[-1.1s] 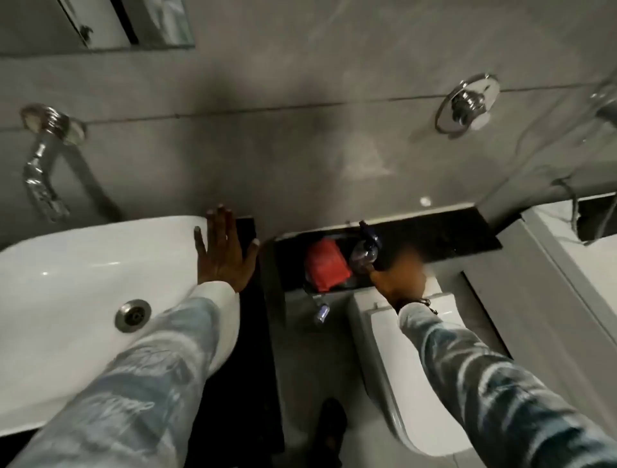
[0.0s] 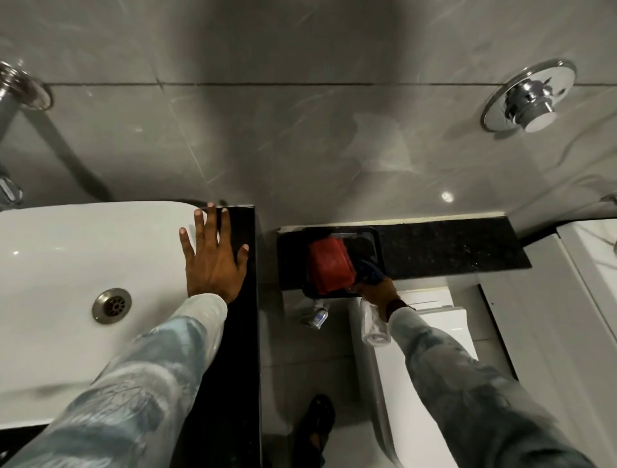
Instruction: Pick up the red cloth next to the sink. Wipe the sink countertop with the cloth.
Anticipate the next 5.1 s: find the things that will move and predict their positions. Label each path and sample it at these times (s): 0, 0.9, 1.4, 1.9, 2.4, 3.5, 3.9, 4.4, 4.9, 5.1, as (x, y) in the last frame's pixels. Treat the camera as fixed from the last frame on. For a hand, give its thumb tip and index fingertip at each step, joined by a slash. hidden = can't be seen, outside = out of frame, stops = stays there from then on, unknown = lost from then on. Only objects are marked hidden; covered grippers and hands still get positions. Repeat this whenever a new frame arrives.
folded red cloth: (332, 264) (332, 264) (332, 264) (333, 267) (320, 296) (228, 426) (228, 428) outside outside outside
clear spray bottle with blue trigger: (373, 311) (374, 251) stops
left hand: (243, 242)/(219, 210) (242, 244)/(221, 211) (261, 253)/(253, 218) (316, 253)/(312, 244) (305, 275)/(305, 265) (250, 441)/(233, 399) (249, 452)/(239, 406) outside/(7, 435) outside outside
right hand: (355, 291)/(362, 281) (375, 238)/(385, 236) (358, 269)/(381, 273) (336, 275)/(349, 279) (323, 317)/(329, 317) (192, 342)/(209, 305) (143, 356)/(162, 293) (114, 366)/(137, 301) (116, 364)/(142, 300) (117, 363)/(142, 300)

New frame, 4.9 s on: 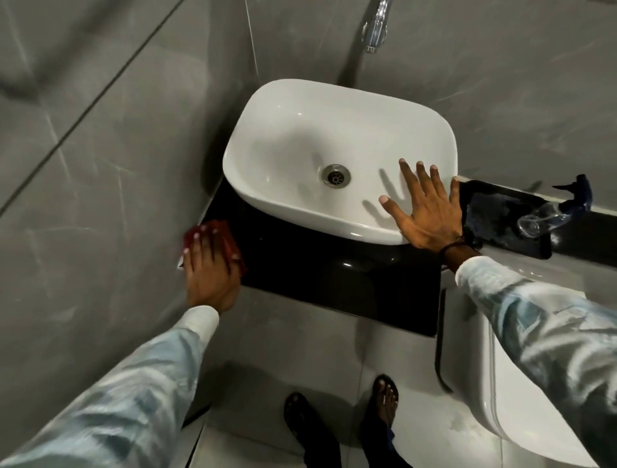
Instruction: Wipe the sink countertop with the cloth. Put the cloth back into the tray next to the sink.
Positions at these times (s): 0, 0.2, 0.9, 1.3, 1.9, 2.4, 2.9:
folded red cloth: (214, 247) (227, 269) (347, 292) (406, 316) (412, 324) (526, 262) (504, 214)
left hand: (228, 261)/(210, 238) (250, 279)/(225, 266) (370, 311)/(354, 277) (407, 314)/(411, 286) (404, 297)/(406, 288) (513, 239)/(521, 233) (496, 193)/(497, 192)
right hand: (383, 198)/(405, 161) (384, 197)/(406, 160) (393, 207)/(411, 171) (454, 284)/(468, 280) (407, 351)/(405, 348) (521, 286)/(512, 287) (505, 233)/(496, 235)

